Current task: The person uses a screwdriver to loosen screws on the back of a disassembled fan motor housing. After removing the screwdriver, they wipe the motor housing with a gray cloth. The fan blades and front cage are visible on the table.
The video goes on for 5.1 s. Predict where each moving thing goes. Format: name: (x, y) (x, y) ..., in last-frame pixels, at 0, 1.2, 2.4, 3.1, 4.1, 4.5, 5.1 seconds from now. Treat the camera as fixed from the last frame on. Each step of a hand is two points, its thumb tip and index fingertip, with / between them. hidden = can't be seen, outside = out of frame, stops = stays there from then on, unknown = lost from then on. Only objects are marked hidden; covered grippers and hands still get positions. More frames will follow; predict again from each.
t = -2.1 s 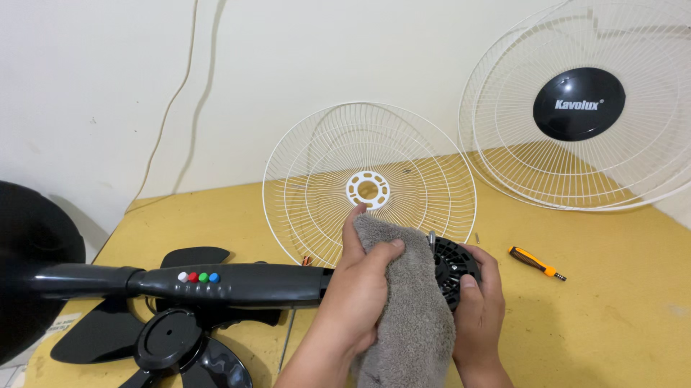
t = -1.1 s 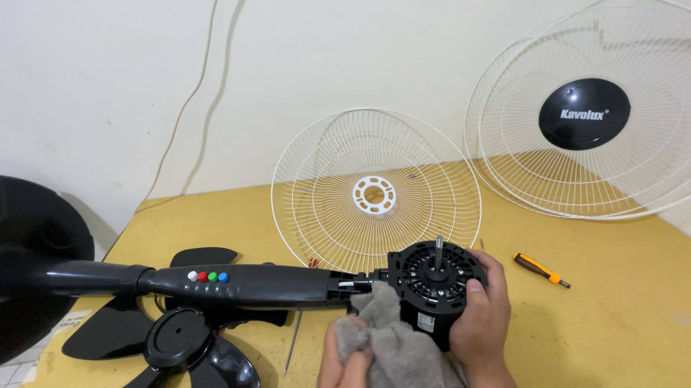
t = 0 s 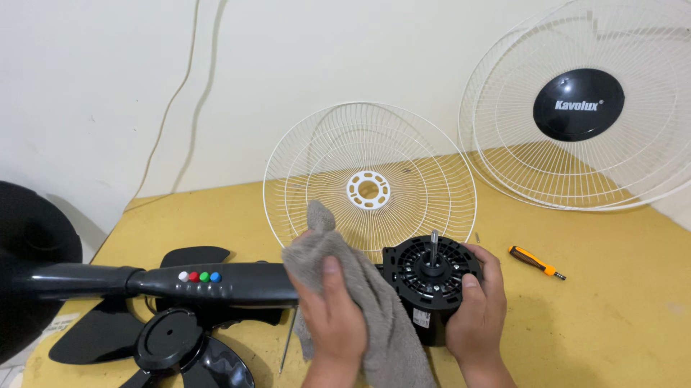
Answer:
gray cloth: (362, 300) (374, 323) (405, 303) (418, 291) (367, 250) (441, 294) (429, 300)
left hand: (326, 257)/(329, 233) (423, 363)/(424, 335) (412, 243)/(408, 231) (444, 229)/(429, 237) (282, 191)/(311, 181) (459, 270)/(437, 237) (438, 255)/(433, 234)
right hand: (471, 278)/(466, 249) (472, 280)/(464, 248) (469, 282)/(463, 250) (469, 284)/(465, 249) (469, 280)/(461, 250) (486, 265)/(463, 244) (456, 271)/(452, 251)

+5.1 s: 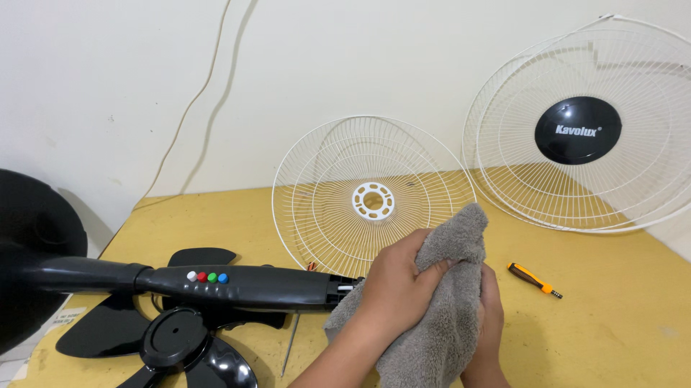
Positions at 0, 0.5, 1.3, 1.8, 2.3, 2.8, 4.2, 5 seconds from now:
gray cloth: (437, 307) (440, 268) (461, 299) (407, 263) (466, 294) (383, 288) (351, 321) (351, 321)
left hand: (448, 264)/(442, 244) (422, 214)/(411, 189) (446, 273)/(435, 243) (336, 226)/(330, 200) (449, 276)/(433, 260) (334, 273)/(330, 247) (452, 281)/(435, 245) (440, 284)/(427, 264)
right hand: (461, 281)/(457, 262) (466, 277)/(458, 258) (453, 274)/(465, 255) (442, 286)/(460, 254) (454, 279)/(460, 258) (466, 288)/(461, 257) (473, 290)/(465, 258) (474, 293)/(467, 257)

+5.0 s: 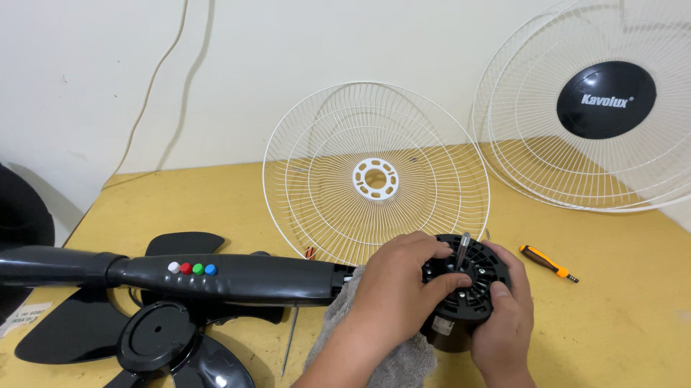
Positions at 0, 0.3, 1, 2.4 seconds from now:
left hand: (463, 281)/(446, 257) (440, 262)/(444, 249) (469, 288)/(449, 240) (479, 272)/(461, 247)
right hand: (496, 288)/(484, 246) (504, 285)/(490, 244) (487, 236)/(457, 222) (477, 240)/(427, 236)

